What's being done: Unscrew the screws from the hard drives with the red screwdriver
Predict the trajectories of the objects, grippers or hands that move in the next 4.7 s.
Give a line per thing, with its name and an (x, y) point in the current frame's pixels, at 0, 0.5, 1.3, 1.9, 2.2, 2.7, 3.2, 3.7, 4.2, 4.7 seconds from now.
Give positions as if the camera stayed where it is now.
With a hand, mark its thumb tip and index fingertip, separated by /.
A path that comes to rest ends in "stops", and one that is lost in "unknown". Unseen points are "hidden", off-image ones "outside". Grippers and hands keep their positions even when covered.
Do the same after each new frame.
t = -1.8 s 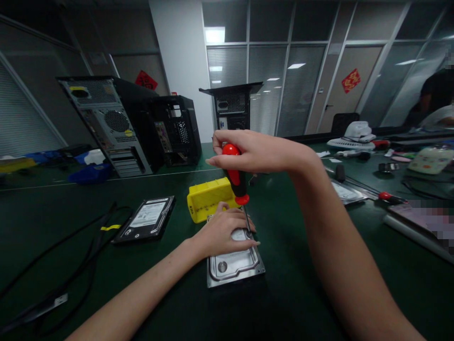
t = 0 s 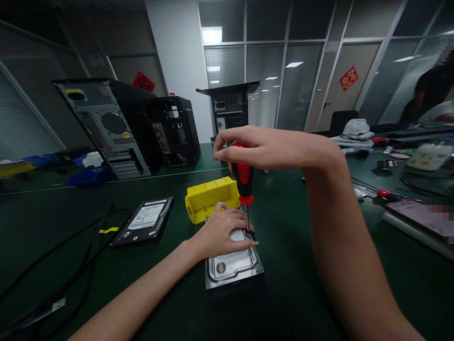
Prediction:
red and black screwdriver: (244, 180) (236, 178) (242, 177) (240, 176) (239, 176) (241, 175) (235, 176) (233, 176) (232, 174) (231, 178)
right hand: (216, 156)/(217, 163) (206, 158)/(220, 167) (216, 143)/(226, 164) (211, 152)/(237, 165) (221, 147)/(230, 163) (212, 155)/(233, 163) (217, 160)/(224, 159) (215, 159)/(226, 162) (214, 160)/(221, 158) (212, 159)/(202, 150)

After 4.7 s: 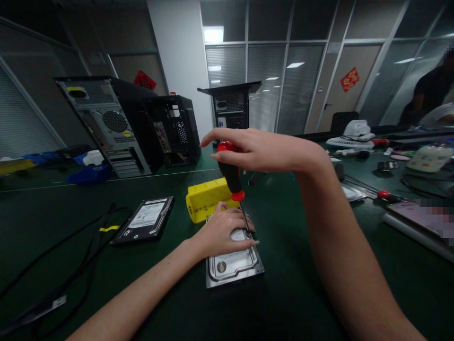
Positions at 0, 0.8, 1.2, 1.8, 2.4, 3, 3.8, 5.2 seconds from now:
red and black screwdriver: (233, 177) (234, 176) (234, 175) (236, 175) (240, 174) (246, 175) (241, 174) (245, 173)
right hand: (214, 159)/(204, 150) (211, 147)/(226, 162) (208, 150)/(226, 163) (213, 156)/(223, 160) (220, 152)/(230, 158) (226, 149)/(238, 161) (223, 154)/(229, 157) (228, 144)/(237, 159)

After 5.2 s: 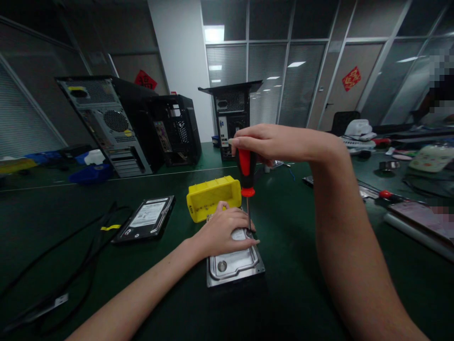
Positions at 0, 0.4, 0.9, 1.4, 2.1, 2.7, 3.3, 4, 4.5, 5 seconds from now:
red and black screwdriver: (247, 172) (244, 176) (244, 174) (244, 174) (244, 176) (243, 178) (245, 174) (241, 175) (239, 176) (246, 136)
right hand: (229, 144)/(239, 158) (228, 140)/(238, 162) (219, 145)/(242, 163) (216, 151)/(238, 163) (217, 158)/(238, 165) (223, 153)/(223, 166) (220, 148)/(238, 159) (218, 162)/(234, 164) (224, 176)/(223, 163) (247, 132)/(244, 111)

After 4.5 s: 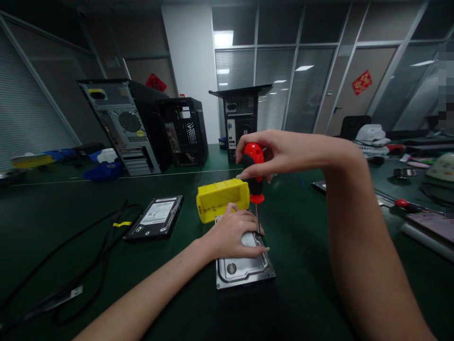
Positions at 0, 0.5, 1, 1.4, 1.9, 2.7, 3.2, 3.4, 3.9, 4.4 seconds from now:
red and black screwdriver: (255, 178) (264, 139) (221, 174) (229, 169) (255, 163) (245, 173) (242, 175) (246, 174) (245, 176) (240, 175)
left hand: (268, 253)/(266, 239) (267, 251)/(265, 239) (264, 244)/(261, 238) (237, 213)/(238, 213) (203, 224)/(207, 210) (213, 217)/(217, 211) (209, 217)/(211, 217) (208, 217)/(209, 218) (206, 213)/(208, 216) (213, 221)/(214, 218)
right hand: (242, 177)/(238, 165) (266, 135)/(262, 115) (220, 185)/(215, 175) (228, 178)/(222, 165) (251, 167)/(245, 153) (243, 176)/(234, 162) (240, 180)/(234, 168) (243, 179)/(237, 168) (242, 180)/(240, 170) (238, 180)/(235, 169)

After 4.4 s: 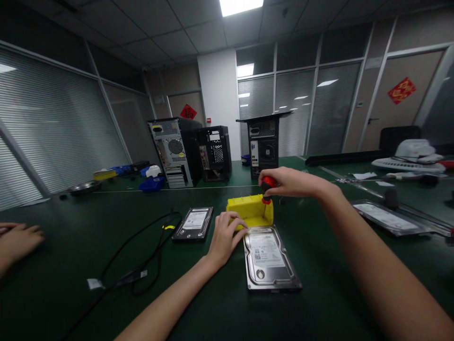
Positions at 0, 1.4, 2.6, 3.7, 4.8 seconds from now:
red and black screwdriver: (267, 191) hidden (319, 225) stops
left hand: (244, 229)/(244, 226) (269, 259)/(268, 254) (303, 286)/(300, 285) (309, 294)/(304, 286) (308, 299)/(304, 285)

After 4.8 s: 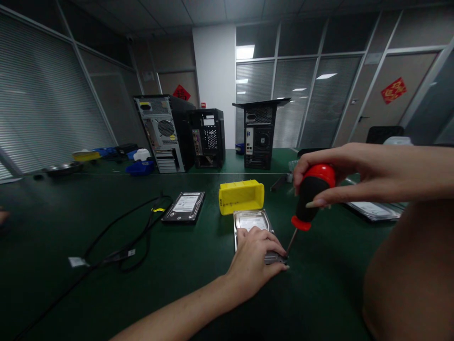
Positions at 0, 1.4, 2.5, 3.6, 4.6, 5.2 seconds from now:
red and black screwdriver: (309, 203) (310, 203) (306, 202) (296, 202) (298, 196) (303, 202)
right hand: (317, 201)/(292, 184) (320, 202)/(293, 185) (309, 202)/(290, 188) (294, 198)/(274, 185) (288, 165)/(282, 184) (282, 173)/(276, 184)

